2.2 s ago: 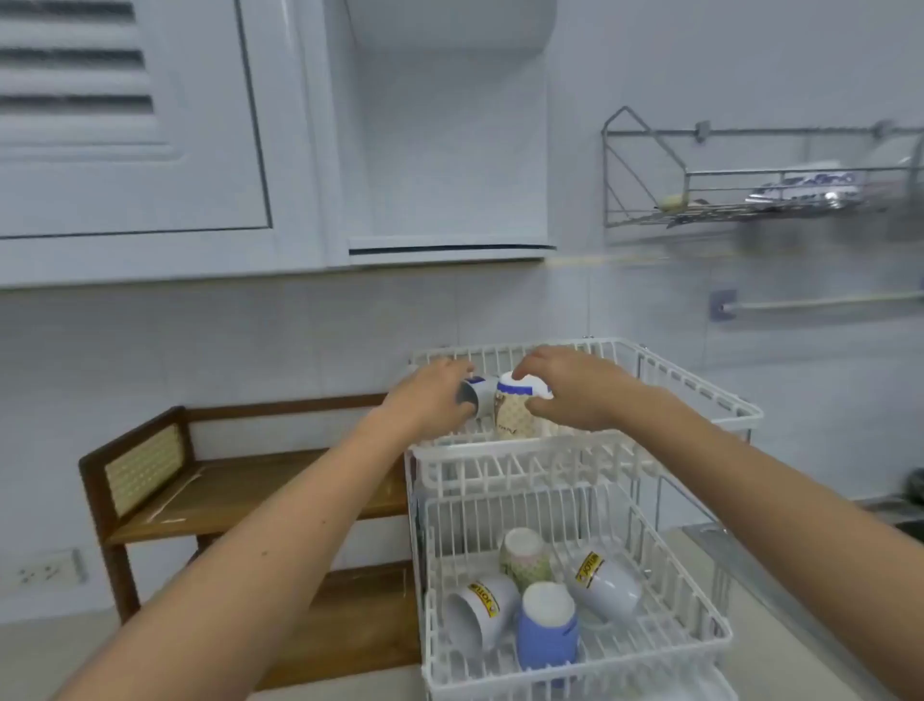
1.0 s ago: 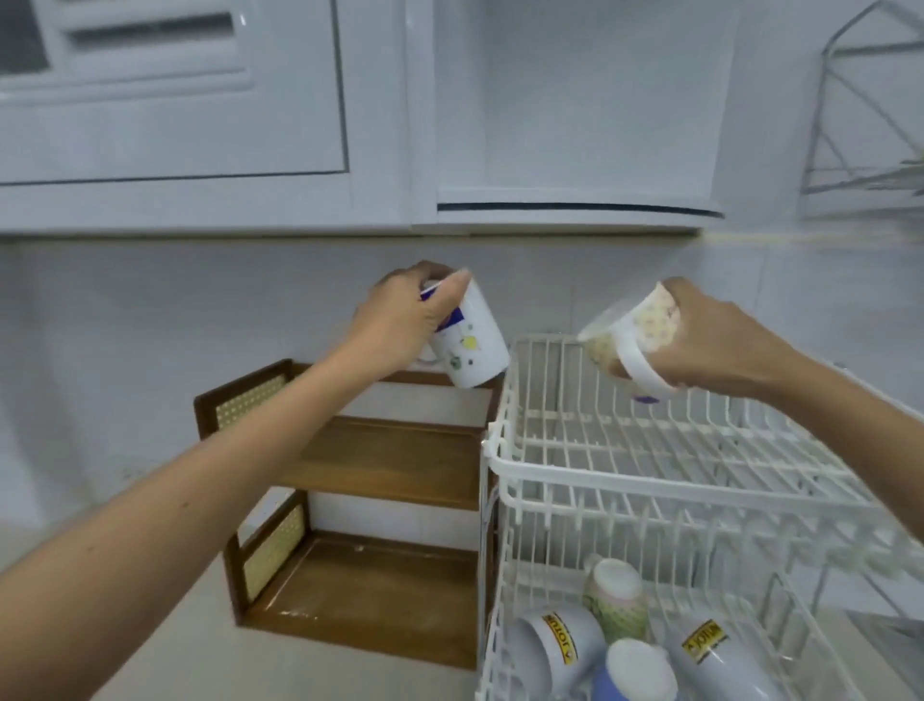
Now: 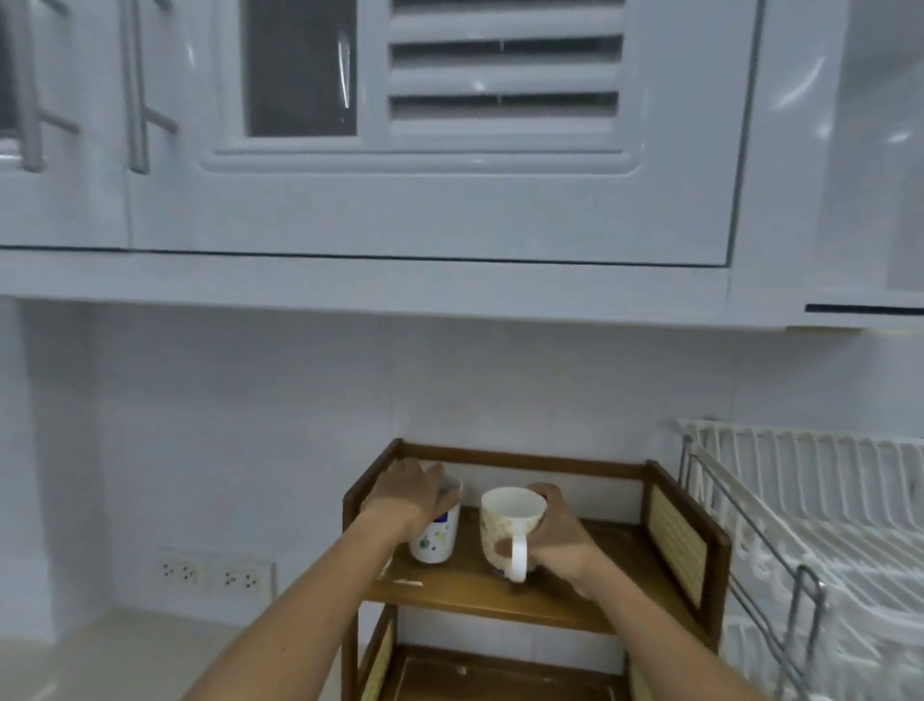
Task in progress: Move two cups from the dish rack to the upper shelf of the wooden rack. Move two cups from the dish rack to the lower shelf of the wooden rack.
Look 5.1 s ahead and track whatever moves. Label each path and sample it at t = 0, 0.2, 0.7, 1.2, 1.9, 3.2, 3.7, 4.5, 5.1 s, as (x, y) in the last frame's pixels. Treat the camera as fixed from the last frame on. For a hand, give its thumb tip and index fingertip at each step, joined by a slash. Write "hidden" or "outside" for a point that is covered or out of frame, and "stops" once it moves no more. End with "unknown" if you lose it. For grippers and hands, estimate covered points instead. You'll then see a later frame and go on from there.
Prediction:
white Jotun mug: hidden hidden hidden hidden outside outside outside outside (428, 688)
left hand: (460, 491)/(441, 469) (458, 492)/(442, 470) (453, 506)/(443, 467) (465, 523)/(449, 472) outside outside outside (455, 693)/(408, 644) outside/(408, 641)
right hand: (493, 549)/(523, 493) (501, 558)/(510, 494) (487, 531)/(506, 474) (516, 538)/(524, 468) outside outside outside outside/(525, 678) outside/(511, 681)

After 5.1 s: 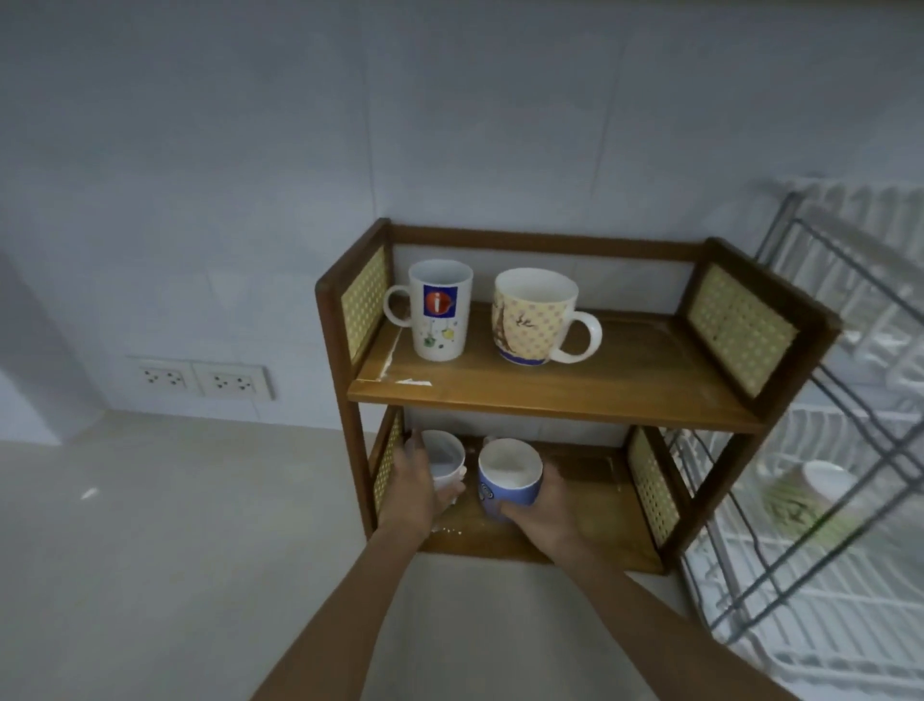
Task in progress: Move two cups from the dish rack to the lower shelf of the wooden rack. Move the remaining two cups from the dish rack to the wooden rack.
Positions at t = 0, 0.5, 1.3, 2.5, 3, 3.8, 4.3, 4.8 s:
green patterned mug: (813, 500) (813, 500) (813, 483) outside (593, 555) (547, 506) (564, 476) (605, 489)
large white Jotun mug: outside outside outside outside outside (666, 323) stops
left hand: (461, 483)/(418, 432) (658, 601)/(675, 558) (846, 540)/(901, 512) outside (681, 618)/(587, 525) (590, 544)/(524, 462) (606, 501)/(544, 444) (637, 524)/(584, 464)
right hand: (493, 511)/(522, 461) (789, 677)/(776, 617) outside outside outside (623, 347)/(662, 302) (617, 613)/(617, 553) (576, 670)/(603, 602)

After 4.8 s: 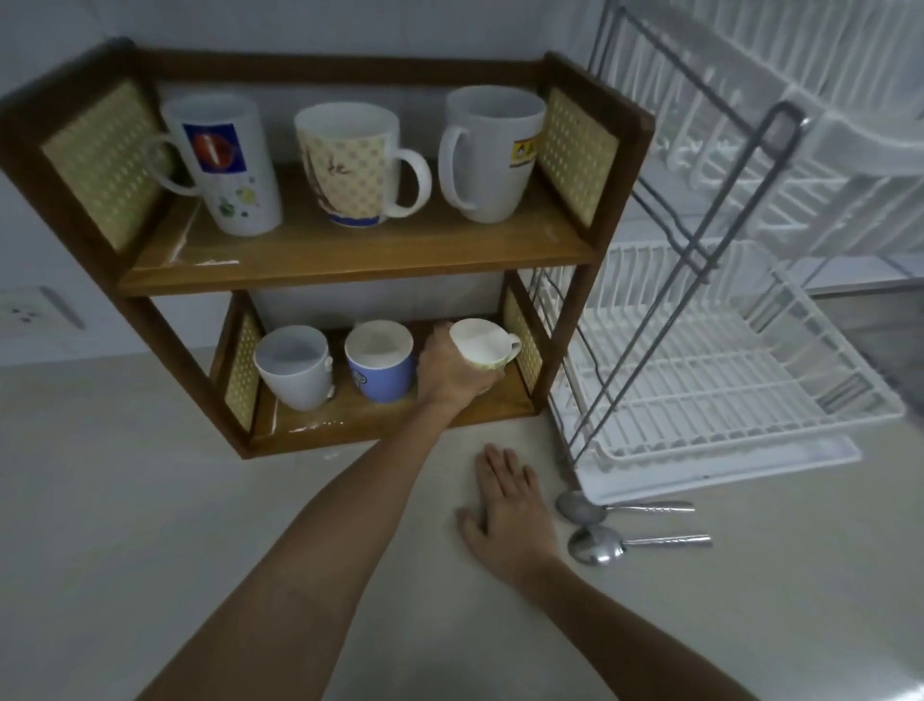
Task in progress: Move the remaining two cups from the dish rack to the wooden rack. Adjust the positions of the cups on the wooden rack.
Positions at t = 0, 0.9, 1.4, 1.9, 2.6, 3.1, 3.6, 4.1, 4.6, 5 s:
white mug with red and blue logo: (227, 165) (236, 181) (231, 195) (212, 182) (207, 179) (180, 129) stops
cream Eiffel Tower mug: (351, 165) (351, 165) (353, 172) (351, 170) (336, 166) (349, 176) (348, 177) (347, 176) (353, 179) (374, 171)
large white Jotun mug: (491, 153) (491, 153) (491, 153) (491, 153) (491, 153) (485, 149) (492, 151) (488, 155) (514, 155) (511, 150)
left hand: (506, 375)/(456, 331) (248, 90)/(261, 8) (259, 100)/(209, 110) (176, 160)/(248, 116) (240, 130)/(190, 107) (389, 139)/(371, 96) (385, 137)/(369, 93) (383, 138)/(368, 93) (400, 133)/(357, 107) (405, 97)/(321, 93)
right hand: (462, 508)/(484, 448) (430, 234)/(414, 206) (309, 152)/(341, 107) (318, 163)/(341, 99) (323, 150)/(317, 69) (515, 157)/(434, 122) (485, 156)/(446, 91) (431, 124)/(446, 79) (475, 145)/(485, 84) (522, 171)/(465, 99)

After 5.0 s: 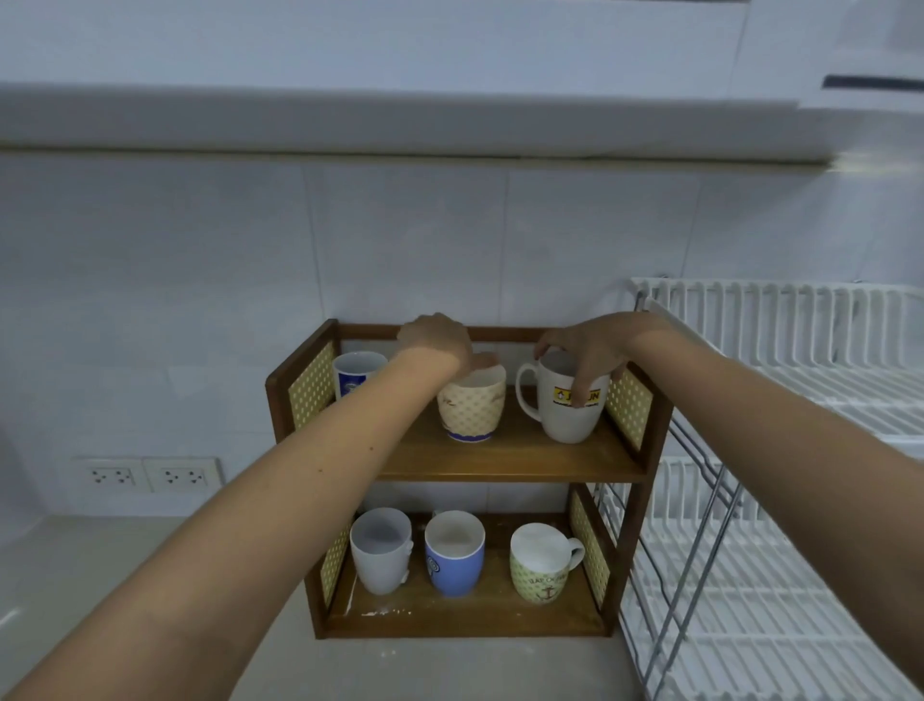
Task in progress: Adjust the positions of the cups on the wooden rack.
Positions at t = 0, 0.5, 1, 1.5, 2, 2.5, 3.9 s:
white mug with red and blue logo: (358, 377) (358, 377) (363, 399) (357, 402) (363, 397) stops
left hand: (497, 359)/(442, 353) (490, 409)/(482, 353) (418, 388)/(413, 343) (383, 397)/(392, 372) (376, 388)/(378, 349) (379, 394)/(383, 341) (401, 558)/(416, 519)
right hand: (579, 408)/(538, 356) (585, 409)/(539, 358) (555, 393)/(519, 345) (454, 396)/(447, 349) (460, 408)/(445, 349) (457, 402)/(439, 343) (443, 568)/(448, 505)

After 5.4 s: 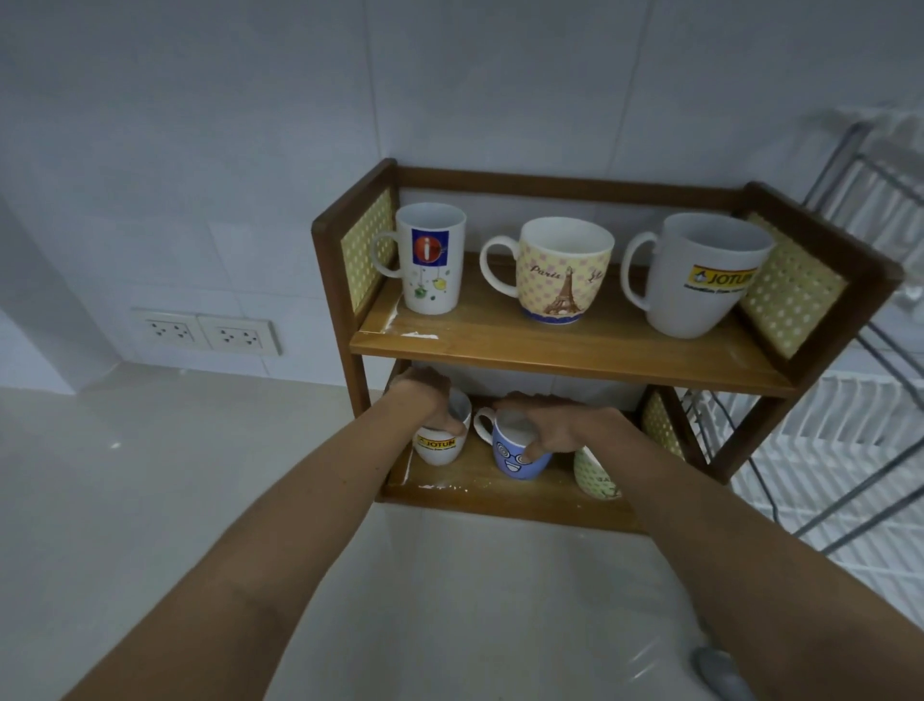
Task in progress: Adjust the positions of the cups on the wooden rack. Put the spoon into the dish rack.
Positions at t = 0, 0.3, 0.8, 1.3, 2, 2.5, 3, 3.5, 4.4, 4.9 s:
green patterned mug: (596, 473) (596, 473) (612, 461) (610, 453) stops
metal spoon: hidden hidden hidden outside outside outside outside outside (784, 528) (735, 528)
metal spoon: (725, 675) (725, 675) (725, 675) (725, 675) (725, 675) (725, 675) outside outside outside outside
left hand: (466, 433)/(438, 390) (463, 432)/(441, 381) (547, 450)/(534, 387) (546, 456)/(535, 396) (547, 449)/(535, 399) (559, 575)/(560, 523) outside outside (887, 556)/(887, 547) (798, 542)/(780, 516)
right hand: (525, 459)/(499, 401) (536, 459)/(504, 401) (583, 467)/(611, 417) (587, 464)/(597, 408) (629, 476)/(591, 418) (630, 592)/(612, 534) outside outside outside (872, 563)/(871, 553)

